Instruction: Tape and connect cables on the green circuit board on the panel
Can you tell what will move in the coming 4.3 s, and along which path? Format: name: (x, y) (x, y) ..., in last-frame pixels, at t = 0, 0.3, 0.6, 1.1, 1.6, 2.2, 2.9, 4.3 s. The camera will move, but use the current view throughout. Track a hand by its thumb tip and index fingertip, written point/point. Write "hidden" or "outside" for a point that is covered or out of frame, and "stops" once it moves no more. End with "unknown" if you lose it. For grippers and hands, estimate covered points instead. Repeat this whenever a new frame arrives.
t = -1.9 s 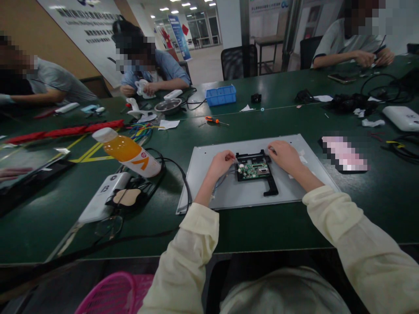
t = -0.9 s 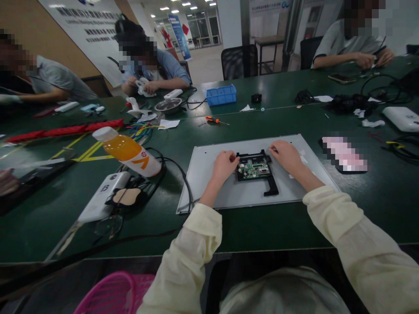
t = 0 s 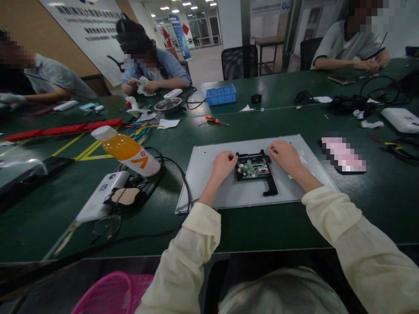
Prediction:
white tape strip: (274, 149) (274, 146) (274, 145) (261, 147) (254, 151) hidden hidden hidden
left hand: (235, 157)/(235, 162) (232, 155)/(234, 162) (231, 155)/(233, 158) (239, 156)/(236, 162) (237, 156)/(237, 162) (238, 156)/(236, 163) (252, 163)/(245, 146) (251, 164)/(244, 148)
right hand: (271, 150)/(270, 152) (271, 146)/(268, 147) (269, 143)/(268, 145) (263, 148)/(258, 147) (258, 152)/(254, 153) stops

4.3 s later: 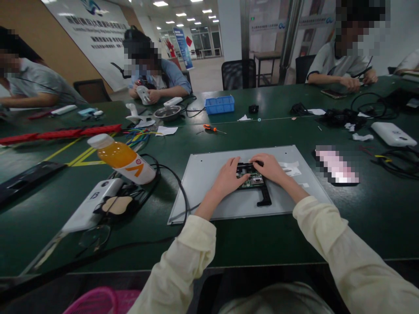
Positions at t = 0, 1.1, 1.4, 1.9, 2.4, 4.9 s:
white tape strip: (293, 173) (278, 164) (269, 167) (263, 192) stops
left hand: (248, 174)/(241, 158) (237, 164)/(235, 152) (238, 162)/(238, 152) (254, 176)/(261, 171) (264, 194)/(268, 193) (116, 216)/(110, 227)
right hand: (254, 163)/(249, 164) (288, 165)/(287, 164) (279, 165)/(279, 164) (271, 189)/(272, 185) (271, 188)/(272, 184) (272, 192)/(273, 190)

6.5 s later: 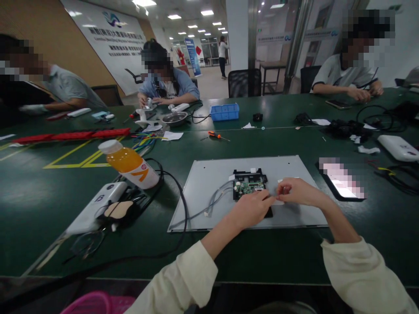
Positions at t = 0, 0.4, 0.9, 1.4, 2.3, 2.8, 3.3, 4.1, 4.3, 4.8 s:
white tape strip: (276, 200) (274, 202) (270, 201) (280, 167) (255, 172) (267, 168) (270, 166) (270, 169) stops
left hand: (269, 205)/(271, 204) (267, 202)/(269, 199) (268, 203)/(269, 200) (233, 170)/(235, 167) (232, 178)/(231, 176) (229, 172)/(229, 172) (228, 173)/(232, 172) (224, 173)/(226, 168) (227, 175)/(229, 171) (224, 175)/(229, 174)
right hand: (277, 198)/(278, 198) (275, 200)/(273, 203) (272, 203)/(272, 199) (285, 176)/(285, 168) (256, 175)/(251, 172) (262, 167)/(257, 165) (275, 169)/(269, 166) (273, 170)/(266, 167) stops

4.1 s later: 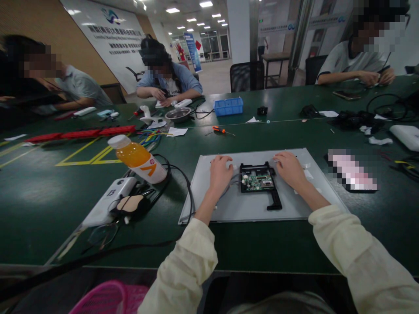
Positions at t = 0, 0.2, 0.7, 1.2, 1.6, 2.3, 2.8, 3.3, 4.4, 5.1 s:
white tape strip: (276, 161) (276, 162) (275, 162) (275, 162) (275, 162) (277, 162) (279, 158) (276, 159) (261, 163) (259, 164)
left hand: (230, 166)/(233, 161) (233, 168)/(235, 164) (231, 169)/(235, 167) (234, 166)/(236, 166) (236, 169)/(239, 170) (238, 170)/(239, 169) (235, 165)/(237, 166) (241, 169)/(240, 172) stops
right hand: (279, 163)/(273, 160) (279, 163)/(272, 161) (279, 164)/(271, 162) (279, 164)/(271, 162) (278, 164)/(271, 162) (277, 163)/(272, 162) (280, 161)/(277, 156) (278, 160)/(275, 160) (263, 163)/(259, 164) (263, 167)/(259, 165)

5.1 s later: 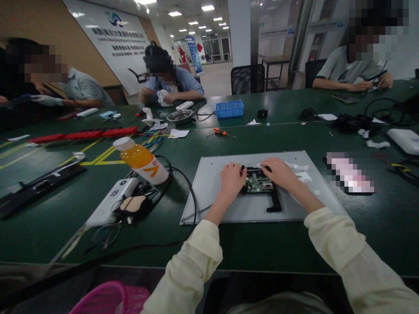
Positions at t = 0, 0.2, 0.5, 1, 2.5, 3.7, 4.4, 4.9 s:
white tape strip: (299, 167) (296, 166) (292, 165) (290, 163) (284, 193) (282, 194) (284, 168) (292, 169)
left hand: (245, 169)/(241, 174) (243, 167)/(240, 173) (239, 165)/(237, 171) (241, 165)/(241, 168) (271, 200)/(283, 197) (272, 191)/(274, 188) (238, 169)/(239, 168) (239, 169)/(238, 170)
right hand: (263, 169)/(259, 167) (277, 161)/(273, 158) (301, 162)/(304, 159) (300, 165)/(298, 162) (287, 195)/(283, 190) (285, 188)/(282, 186) (293, 173)/(290, 167) (302, 167)/(299, 164)

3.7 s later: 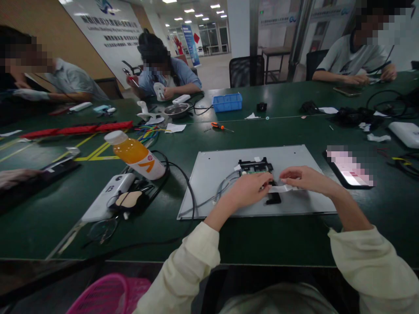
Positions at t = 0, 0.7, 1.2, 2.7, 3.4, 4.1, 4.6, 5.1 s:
white tape strip: (280, 188) (282, 162) (291, 163) hidden (276, 159) hidden hidden hidden
left hand: (269, 186)/(272, 182) (236, 164)/(237, 163) (236, 164)/(236, 165) (248, 167)/(249, 160) unknown
right hand: (283, 183)/(280, 181) (291, 168)/(288, 162) (300, 161)/(298, 158) (276, 154)/(270, 152) (280, 159)/(275, 156) (278, 161)/(274, 159) stops

